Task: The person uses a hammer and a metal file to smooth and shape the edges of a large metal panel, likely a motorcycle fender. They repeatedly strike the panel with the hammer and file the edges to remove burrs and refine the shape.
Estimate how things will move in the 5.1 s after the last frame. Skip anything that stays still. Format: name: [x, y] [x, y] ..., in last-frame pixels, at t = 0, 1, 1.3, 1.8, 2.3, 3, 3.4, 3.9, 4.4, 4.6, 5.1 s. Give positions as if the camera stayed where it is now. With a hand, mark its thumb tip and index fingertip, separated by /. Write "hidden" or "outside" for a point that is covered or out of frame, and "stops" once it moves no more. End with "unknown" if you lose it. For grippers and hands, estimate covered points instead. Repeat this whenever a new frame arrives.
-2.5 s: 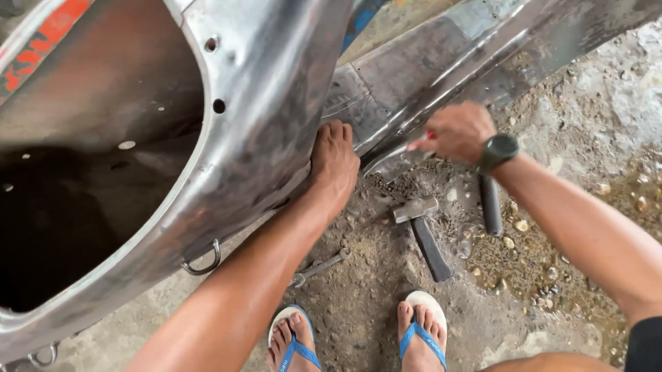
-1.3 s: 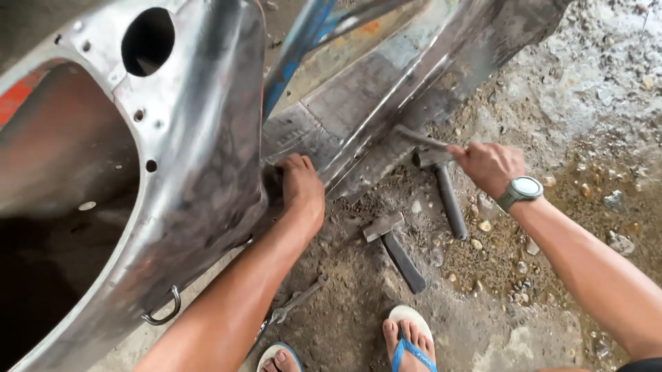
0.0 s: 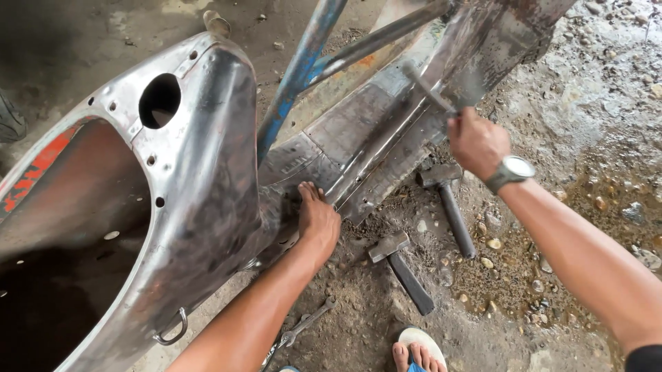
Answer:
wire brush with red handle: [440, 101] [416, 122] [404, 134] [328, 216] [326, 211] [303, 184] [297, 200] [295, 194] [290, 203] [298, 161] [292, 188]
left hand: [329, 218]/[318, 196] [339, 236]/[334, 212] [350, 216]/[344, 192] [227, 149]/[177, 118] [235, 150]/[186, 116] [236, 150]/[188, 113] [234, 149]/[185, 112] [232, 150]/[179, 109] [239, 149]/[190, 112] [237, 153]/[189, 112] [235, 153]/[188, 114]
right hand: [443, 130]/[457, 133] [417, 155]/[426, 161] [406, 163]/[413, 173] [351, 226]/[357, 232] [345, 226]/[347, 231] [320, 212]/[306, 213] [318, 223]/[299, 211] [312, 212]/[296, 209] [308, 216]/[298, 223] [313, 179]/[307, 181] [303, 197]/[304, 203]

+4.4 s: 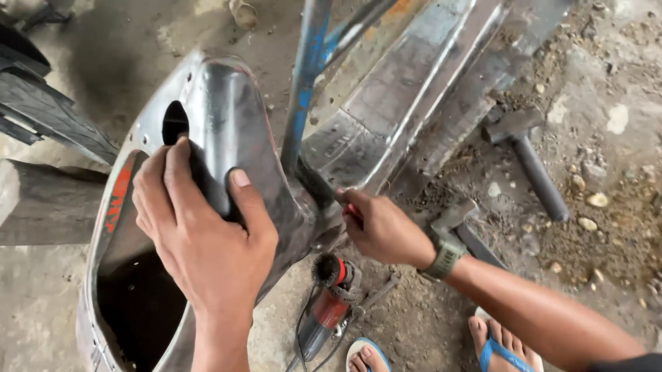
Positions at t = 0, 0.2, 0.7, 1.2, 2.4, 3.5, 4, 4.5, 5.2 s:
wire brush with red handle: [327, 192] [330, 146] [330, 173] [326, 165] [340, 197] [348, 169] [349, 185] [345, 190] [343, 223]
right hand: [346, 204]/[338, 211] [349, 162]/[343, 165] [343, 181]/[346, 186] [341, 181]/[347, 195] [372, 232]/[352, 217] [348, 189]/[346, 192] [359, 206]/[348, 210] [361, 207]/[352, 217] [346, 258]/[341, 248]

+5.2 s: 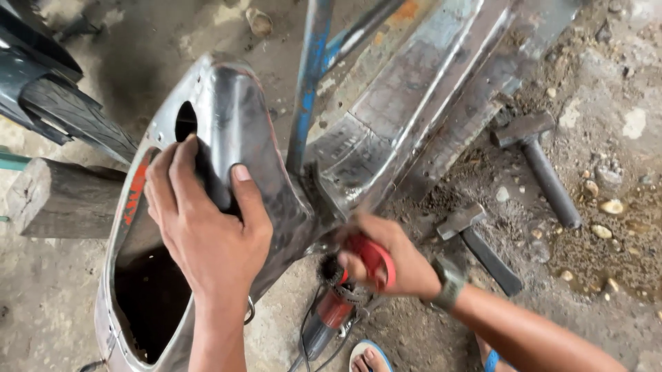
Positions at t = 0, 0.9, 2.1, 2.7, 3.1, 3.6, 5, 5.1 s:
wire brush with red handle: [341, 219] [349, 105] [358, 175] [349, 163] [338, 159] [340, 170] [340, 139] [340, 149]
left hand: [235, 168]/[192, 138] [234, 172]/[188, 143] [224, 167]/[197, 135] [238, 154]/[203, 130] [242, 154]/[201, 132] [240, 157]/[205, 133] stops
right hand: [343, 252]/[340, 243] [368, 160]/[366, 152] [373, 210]/[374, 220] [351, 181]/[340, 202] [339, 181]/[340, 199] [338, 182]/[336, 201] [336, 165]/[337, 183] [335, 178]/[338, 195]

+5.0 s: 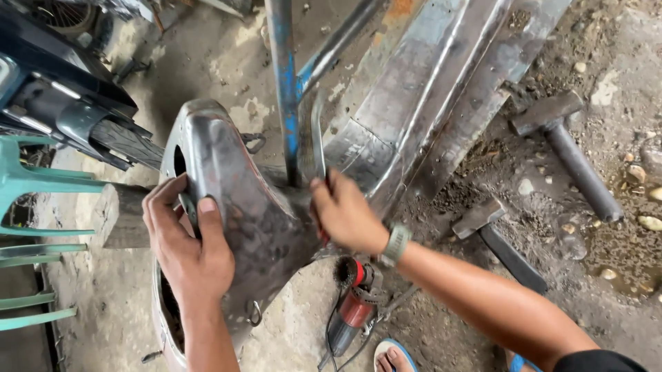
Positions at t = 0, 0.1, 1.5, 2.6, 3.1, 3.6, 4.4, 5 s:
wire brush with red handle: [319, 160] [319, 169] [296, 52] [377, 102] [351, 46] [295, 43] [308, 60] [348, 101]
left hand: [204, 200]/[184, 180] [203, 200]/[184, 179] [189, 210]/[174, 188] stops
right hand: [316, 184]/[321, 201] [316, 197]/[322, 212] [324, 109]/[334, 106] [377, 131]/[386, 129] [352, 97]/[367, 91] [322, 105]/[336, 99] [330, 109]/[343, 100] [362, 133]/[375, 127]

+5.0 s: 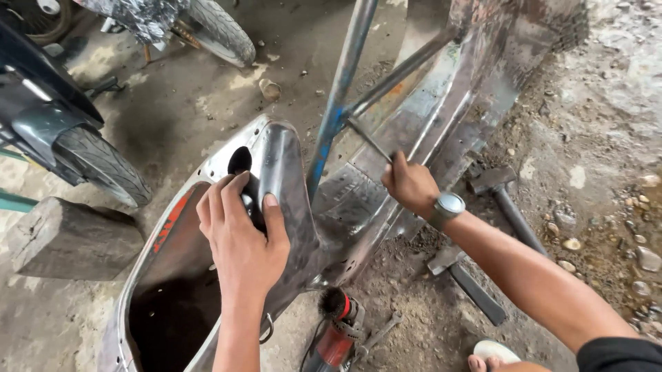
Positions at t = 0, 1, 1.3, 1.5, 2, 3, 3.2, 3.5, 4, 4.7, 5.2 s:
wire brush with red handle: [372, 143] [393, 87] [413, 10] [408, 25] [398, 117] [372, 69] [431, 101] [392, 61] [387, 50] [423, 157] outside
right hand: [381, 169]/[390, 167] [406, 108]/[415, 115] [414, 82]/[421, 97] [406, 92]/[414, 75] [407, 128]/[409, 137] [389, 97]/[393, 97] [439, 123]/[442, 136] [404, 83]/[410, 89] [401, 81]/[408, 91] [441, 174]/[448, 178] outside

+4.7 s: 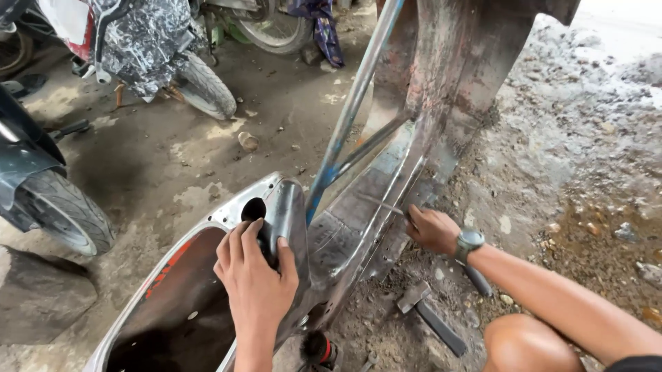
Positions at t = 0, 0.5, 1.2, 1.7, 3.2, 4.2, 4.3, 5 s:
wire brush with red handle: [391, 208] [511, 77] [501, 76] [461, 184] [438, 180] [474, 167] [493, 136] [495, 120]
right hand: [406, 222]/[411, 224] [521, 106]/[528, 110] [508, 106]/[514, 115] [484, 179]/[497, 180] [458, 181]/[468, 161] [491, 182]/[500, 189] [507, 163]/[513, 170] [511, 141]/[521, 152]

